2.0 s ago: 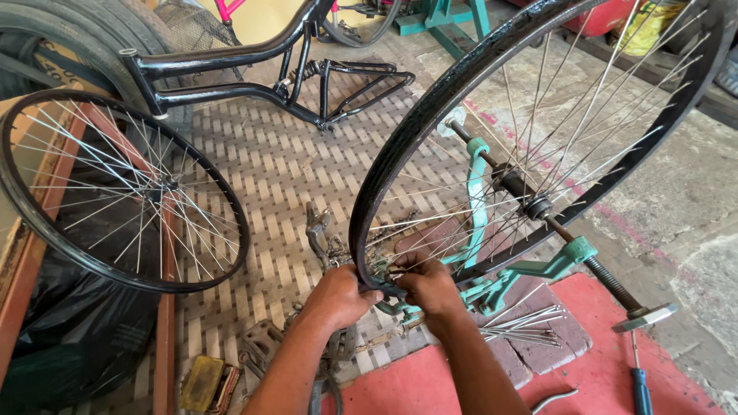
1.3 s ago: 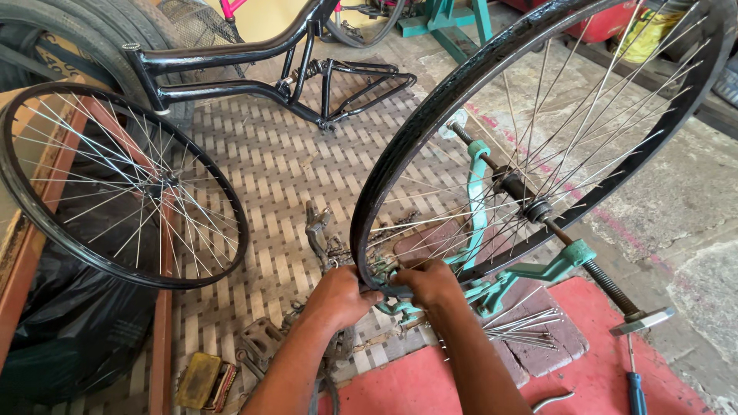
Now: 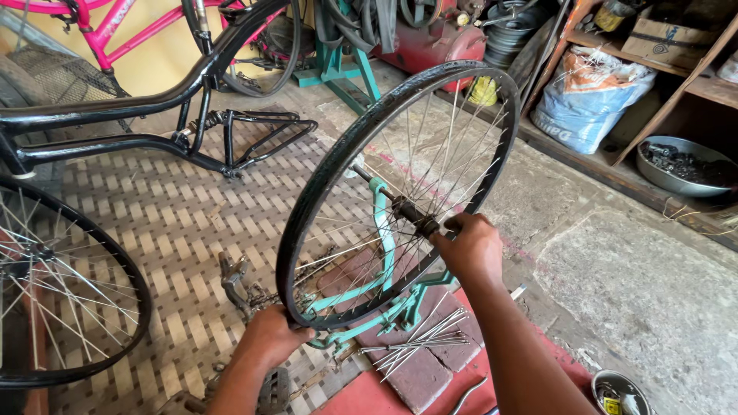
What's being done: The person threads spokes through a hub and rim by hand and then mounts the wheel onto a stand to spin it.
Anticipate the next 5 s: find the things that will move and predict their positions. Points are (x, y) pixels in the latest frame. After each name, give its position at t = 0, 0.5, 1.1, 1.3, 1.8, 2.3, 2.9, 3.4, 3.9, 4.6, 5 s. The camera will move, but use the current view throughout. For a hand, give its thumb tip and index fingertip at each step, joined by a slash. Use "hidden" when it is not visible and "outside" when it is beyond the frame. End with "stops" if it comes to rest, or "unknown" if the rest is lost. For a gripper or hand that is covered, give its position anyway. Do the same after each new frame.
black spoked bicycle wheel: (401, 196) (402, 192) (401, 195) (403, 193) (413, 192) (407, 185) stops
ring-shaped spoke wrench: hidden hidden hidden (355, 310) (346, 315) (333, 315) stops
left hand: (313, 334)/(304, 326) (314, 334)/(305, 326) (305, 337)/(294, 327) (300, 340)/(289, 331) (305, 344)/(293, 332) (304, 340)/(292, 330) (304, 338)/(295, 329) (304, 341)/(295, 333) (304, 340)/(294, 334) (298, 340)/(288, 329) (304, 341)/(293, 334)
right hand: (433, 239)/(448, 225) (436, 233)/(441, 231) (359, 287)/(366, 280) (352, 313)/(354, 300) (350, 316)/(349, 310) (339, 320)/(339, 308) (334, 323)/(335, 306) (335, 318)/(329, 311) (324, 315)/(340, 323) (345, 316)/(341, 306) (337, 316)/(339, 308)

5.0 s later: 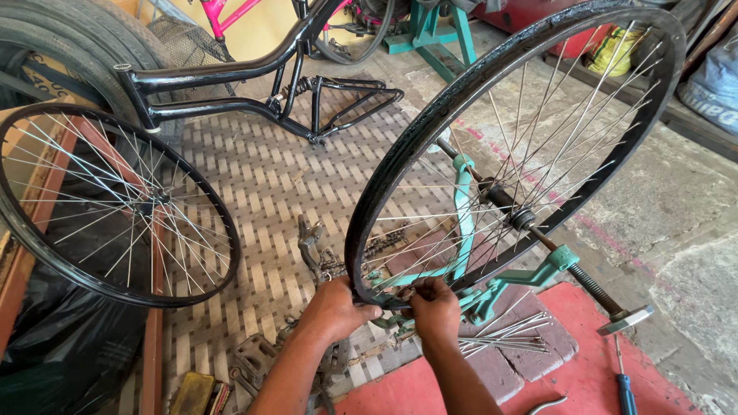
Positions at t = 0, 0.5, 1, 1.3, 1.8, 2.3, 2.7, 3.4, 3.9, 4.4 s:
ring-shaped spoke wrench: (407, 293) (402, 293) (398, 292) (401, 291) (406, 289) (412, 287) (401, 291) (378, 287) (381, 286) (385, 285)
right hand: (412, 294)/(415, 286) (403, 296)/(408, 290) (403, 297)/(399, 284) (398, 288)/(398, 287) (401, 292)/(397, 286) (415, 291)/(422, 288) (403, 299)/(400, 284) (382, 287)/(386, 294) (376, 280)/(392, 298) (389, 293)/(385, 275)

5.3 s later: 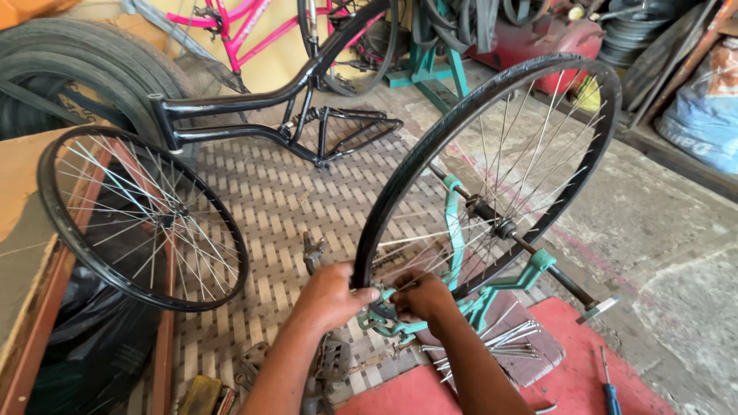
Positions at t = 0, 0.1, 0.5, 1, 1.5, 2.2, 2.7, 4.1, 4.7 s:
black spoked bicycle wheel: (489, 188) (490, 189) (486, 190) (486, 192) (481, 204) (537, 185) (546, 198) (549, 210) (546, 209)
mint green truing stand: (475, 286) (475, 286) (475, 286) (475, 286) (471, 294) (503, 267) (517, 284) (510, 279) (510, 279)
left hand: (378, 296)/(369, 291) (379, 299)/(367, 294) (382, 302)/(367, 296) (383, 305)/(367, 298) (382, 269)/(361, 264) (525, 289)/(487, 276) (577, 293)/(533, 276) (535, 345)/(512, 332) (535, 341)/(513, 330)
right hand: (395, 298)/(397, 286) (399, 300)/(400, 289) (400, 297)/(404, 293) (531, 260)/(525, 257) (605, 284)/(623, 289) (649, 198)/(635, 209) (641, 151)/(651, 142) (595, 281)/(603, 257) (602, 278)/(610, 256)

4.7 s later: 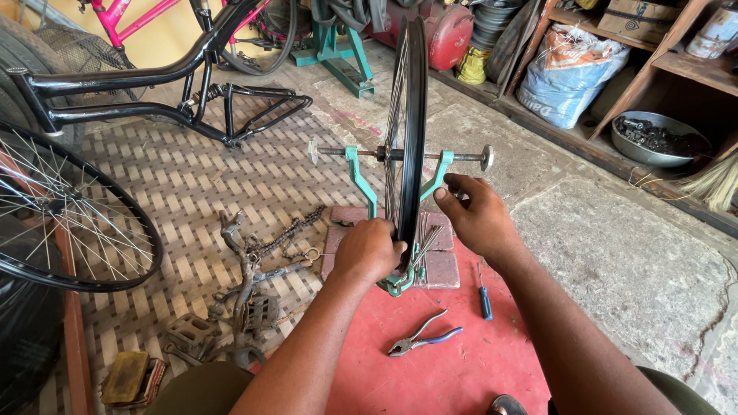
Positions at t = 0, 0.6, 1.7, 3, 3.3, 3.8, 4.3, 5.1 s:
black spoked bicycle wheel: (406, 150) (408, 151) (382, 155) (380, 156) (378, 155) (385, 155) (388, 156) (381, 157)
left hand: (404, 249)/(391, 245) (404, 244)/(391, 243) (384, 293)/(390, 282) (388, 287)/(392, 283) (389, 288)/(390, 283) (388, 287)/(389, 283) (388, 285)/(385, 285) (384, 286)/(382, 283)
right hand: (438, 192)/(448, 180) (442, 192)/(451, 179) (404, 258)/(396, 253) (395, 268)/(391, 260) (395, 269)/(385, 259) (393, 267)/(393, 264) (403, 266)/(407, 269) (390, 327)/(394, 314)

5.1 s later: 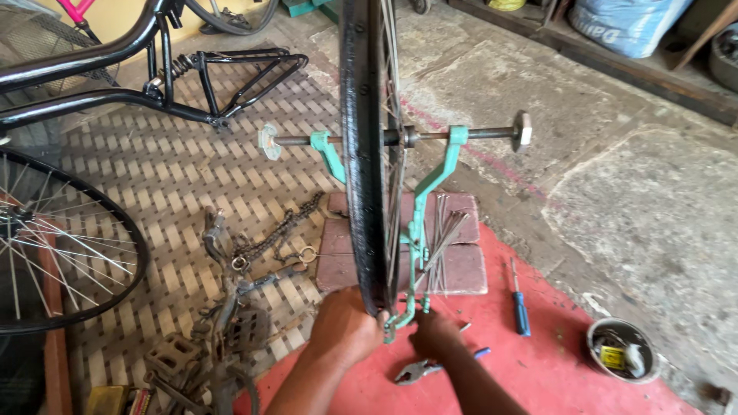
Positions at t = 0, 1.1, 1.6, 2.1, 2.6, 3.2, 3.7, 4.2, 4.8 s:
ring-shaped spoke wrench: hidden (429, 257) (409, 276) (421, 256) (421, 249) (424, 240) (422, 240) (431, 235) (417, 269)
right hand: (412, 334)/(418, 316) (432, 257)/(428, 247) (415, 276)/(406, 270) (427, 262)/(417, 245) (426, 254)/(420, 238) (434, 234)/(422, 232) (434, 243)/(425, 232) (441, 244)/(426, 221) (421, 263)/(415, 256)

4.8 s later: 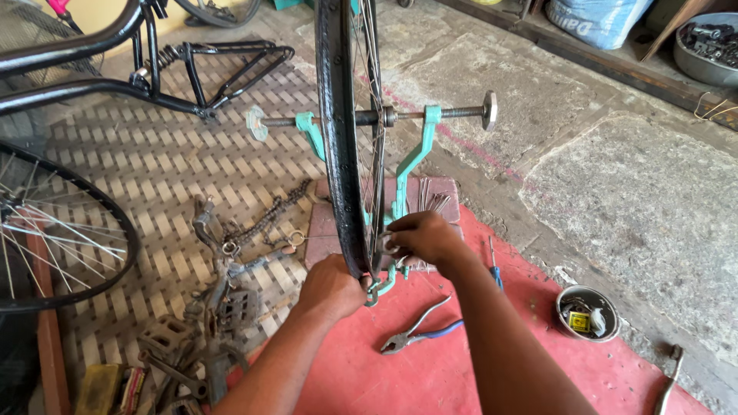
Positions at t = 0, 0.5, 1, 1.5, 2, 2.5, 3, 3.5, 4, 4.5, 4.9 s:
ring-shaped spoke wrench: (389, 243) (373, 252) (373, 253) (373, 254) (382, 238) (373, 252) (377, 257) (377, 261) (378, 252) (374, 246) (373, 256)
left hand: (367, 278)/(366, 276) (364, 281)/(363, 277) (367, 278)/(367, 272) (370, 286)/(373, 276) (367, 283)/(363, 278) (368, 286)/(356, 281) (372, 288)/(366, 281) (374, 287)/(380, 264) (380, 274)/(374, 246) (376, 276)/(377, 261) (364, 277)/(372, 265)
right hand: (392, 237)/(387, 232) (370, 249)/(382, 247) (371, 250)/(379, 243) (377, 255)/(371, 248) (380, 227)/(380, 230) (376, 242)/(370, 241) (370, 248)/(379, 252) (368, 247)/(373, 248) (375, 249)/(367, 242) (376, 252)/(368, 240) (373, 257)/(363, 249)

